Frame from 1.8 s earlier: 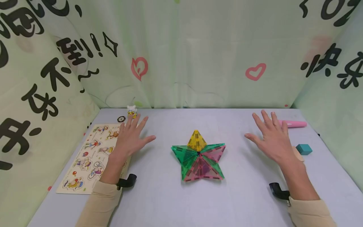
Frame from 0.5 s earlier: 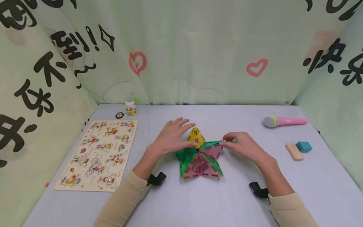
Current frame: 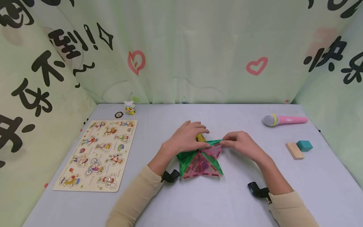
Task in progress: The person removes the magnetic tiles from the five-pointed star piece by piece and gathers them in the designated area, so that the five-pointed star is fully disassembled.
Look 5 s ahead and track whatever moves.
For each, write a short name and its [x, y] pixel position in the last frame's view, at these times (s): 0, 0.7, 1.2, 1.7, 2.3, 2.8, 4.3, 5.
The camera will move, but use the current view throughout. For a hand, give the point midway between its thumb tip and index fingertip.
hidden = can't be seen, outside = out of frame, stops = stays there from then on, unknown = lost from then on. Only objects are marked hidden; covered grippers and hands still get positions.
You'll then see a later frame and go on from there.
pink right-triangle tile: [214, 151] [214, 151] [215, 150] [215, 150] [216, 150] [221, 147] [233, 126] [231, 124]
right hand: [225, 143] [224, 141] [224, 141] [225, 141] [227, 142] [231, 140] [246, 123] [234, 127]

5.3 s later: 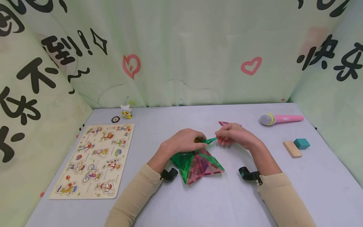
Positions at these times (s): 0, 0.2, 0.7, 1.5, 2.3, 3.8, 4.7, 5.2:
teal-green triangle tile: [210, 141] [207, 141] [205, 141] [206, 140] [218, 122] [230, 116] stops
left hand: [211, 143] [210, 143] [208, 144] [208, 144] [206, 148] [206, 148] [201, 148] [201, 149]
right hand: [221, 136] [218, 140] [216, 139] [220, 137] [233, 122] [245, 117] [231, 118] [209, 137]

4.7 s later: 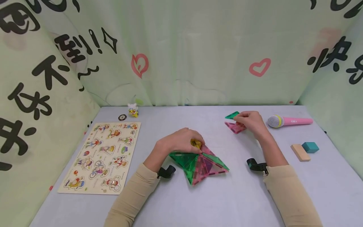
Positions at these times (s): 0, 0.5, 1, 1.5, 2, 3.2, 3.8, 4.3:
pink equilateral triangle tile: [207, 151] [207, 151] [207, 150] [207, 150] [208, 149] [208, 147] [216, 142] [231, 142]
left hand: [207, 149] [207, 149] [206, 148] [207, 149] [207, 148] [210, 145] [210, 148] [213, 154]
right hand: [238, 119] [215, 137] [211, 143] [210, 142] [211, 142] [213, 149] [224, 141] [239, 140]

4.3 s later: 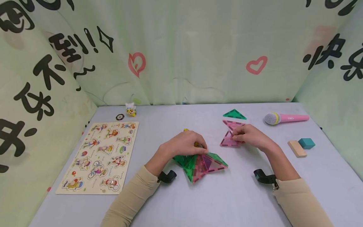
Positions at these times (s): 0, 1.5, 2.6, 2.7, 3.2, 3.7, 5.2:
green triangle tile: [216, 158] [216, 158] [214, 153] [214, 152] [213, 152] [213, 153] [215, 138]
left hand: [211, 152] [210, 155] [210, 153] [210, 153] [209, 153] [208, 154] [205, 156]
right hand: [237, 138] [235, 145] [221, 152] [221, 151] [221, 150] [220, 151] [224, 135]

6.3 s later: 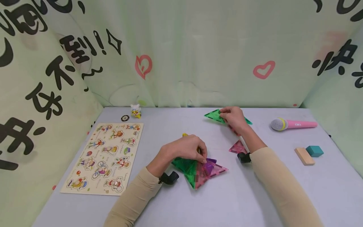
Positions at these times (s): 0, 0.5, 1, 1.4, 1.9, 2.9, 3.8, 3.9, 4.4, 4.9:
right hand: [224, 113] [224, 111] [222, 110] [221, 113] [223, 124] [223, 168] [225, 169] stops

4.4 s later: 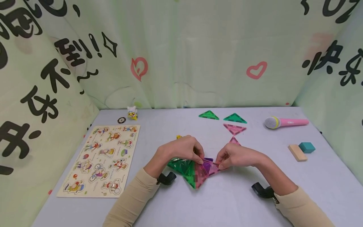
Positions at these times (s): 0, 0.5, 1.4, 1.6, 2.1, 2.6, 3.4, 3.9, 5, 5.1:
pink right-triangle tile: [212, 168] [212, 167] [219, 163] [222, 157] [218, 141] [211, 132] [209, 127] stops
right hand: [223, 167] [223, 167] [232, 160] [234, 153] [231, 140] [223, 130] [221, 120] [222, 122] [218, 158] [218, 159]

